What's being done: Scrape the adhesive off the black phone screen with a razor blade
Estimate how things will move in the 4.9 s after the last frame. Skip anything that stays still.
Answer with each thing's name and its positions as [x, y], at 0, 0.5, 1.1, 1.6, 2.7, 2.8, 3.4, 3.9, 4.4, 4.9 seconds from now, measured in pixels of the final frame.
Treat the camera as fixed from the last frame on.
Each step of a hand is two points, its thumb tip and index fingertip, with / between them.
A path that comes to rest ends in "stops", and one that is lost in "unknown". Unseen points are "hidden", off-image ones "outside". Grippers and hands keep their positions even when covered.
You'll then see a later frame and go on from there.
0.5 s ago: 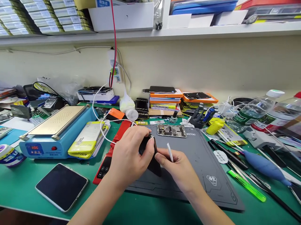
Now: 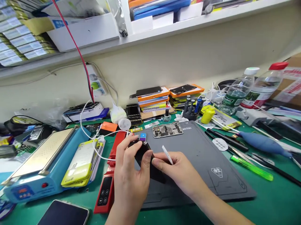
white stylus-shaped tool: [167, 155] [181, 154] [200, 153] [183, 173] [188, 181] [195, 172] [186, 188] [183, 183] [186, 187] [186, 181]
left hand: [146, 152]/[142, 144] [143, 153]/[139, 146] [134, 148]/[131, 144] [135, 146]/[130, 143] [135, 145]/[129, 145] [135, 145]/[128, 145] [134, 145]/[128, 146] [135, 146]/[128, 146] stops

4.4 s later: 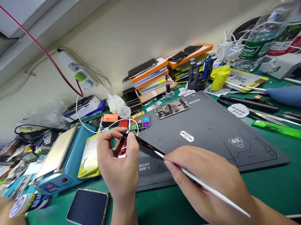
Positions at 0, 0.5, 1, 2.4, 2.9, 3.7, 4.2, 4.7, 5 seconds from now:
white stylus-shaped tool: [202, 184] [198, 178] hidden [280, 137] stops
left hand: [131, 133]/[123, 136] [132, 134]/[124, 137] [131, 134]/[122, 136] [134, 133]/[133, 130] [140, 133]/[137, 130] [140, 127]/[137, 123] [133, 125]/[131, 125] [130, 128]/[128, 128] [130, 127]/[128, 128]

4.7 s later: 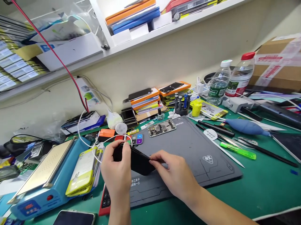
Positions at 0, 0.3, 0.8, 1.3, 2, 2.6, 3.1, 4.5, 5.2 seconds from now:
left hand: [127, 141]/[125, 142] [127, 141]/[125, 142] [126, 142]/[124, 142] [125, 144]/[124, 138] [121, 148]/[116, 147] [123, 146]/[118, 147] [123, 146]/[118, 147] [123, 142]/[118, 143] [127, 144]/[121, 146]
right hand: [153, 159]/[150, 160] [152, 158]/[151, 162] [150, 158]/[150, 161] [150, 160]/[150, 164] [150, 163]/[148, 165] [150, 161]/[151, 165] [150, 161]/[151, 165] [147, 158]/[151, 159] [167, 152]/[168, 150]

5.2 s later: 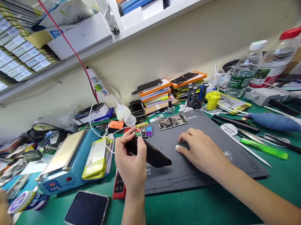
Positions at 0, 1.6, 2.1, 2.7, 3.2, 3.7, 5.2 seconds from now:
black phone screen: [150, 153] hidden outside outside outside outside outside
double-edge razor blade: [179, 148] [162, 157] [159, 159] [162, 151] [180, 161] hidden outside
right hand: [180, 146]/[181, 144] [165, 188]/[173, 194] [162, 156]/[164, 156] [166, 149]/[167, 150] [185, 157]/[185, 158] outside outside

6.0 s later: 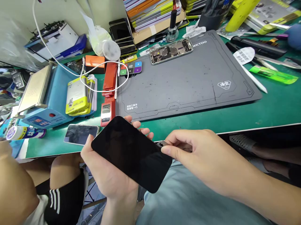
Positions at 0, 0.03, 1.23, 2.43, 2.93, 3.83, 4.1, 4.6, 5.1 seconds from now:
black phone screen: [132, 154] [132, 154] [127, 154] [124, 153] [128, 156] [127, 158] [127, 159] [126, 159] [125, 155]
double-edge razor blade: [162, 145] [162, 145] [158, 143] [155, 143] [155, 144] [153, 145] [154, 145] [153, 146] [153, 137]
left hand: [93, 132]/[127, 118] [94, 131]/[127, 118] [87, 135]/[120, 118] [84, 136]/[117, 118] [94, 130]/[120, 117] [91, 132]/[117, 119] [91, 131]/[118, 119] [90, 133]/[115, 120] [88, 131]/[117, 116]
right hand: [166, 145]/[170, 156] [165, 145]/[169, 156] [163, 143]/[167, 154] [159, 143]/[166, 154] [155, 143]/[167, 154] [154, 146]/[164, 155] [155, 147]/[164, 156] [154, 147]/[164, 155] [161, 131]/[164, 143]

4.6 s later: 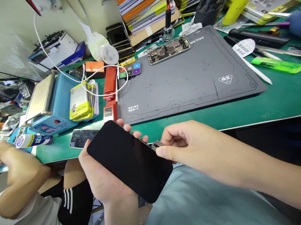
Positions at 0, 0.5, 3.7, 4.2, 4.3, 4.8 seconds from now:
black phone screen: [130, 161] [130, 157] [159, 186] [174, 211] [175, 216] [170, 215]
double-edge razor blade: [157, 146] [156, 138] hidden hidden hidden hidden
white desk drawer: hidden hidden [259, 165] [293, 175] stops
left hand: [94, 137]/[117, 123] [92, 135]/[119, 119] [145, 160]/[158, 154] [153, 165]/[174, 167] [154, 169]/[176, 172] [146, 169]/[169, 170]
right hand: [157, 147]/[168, 155] [163, 131]/[167, 143] [275, 200]/[258, 181] [245, 167]/[238, 171] [228, 170]/[227, 177] [203, 160]/[203, 159]

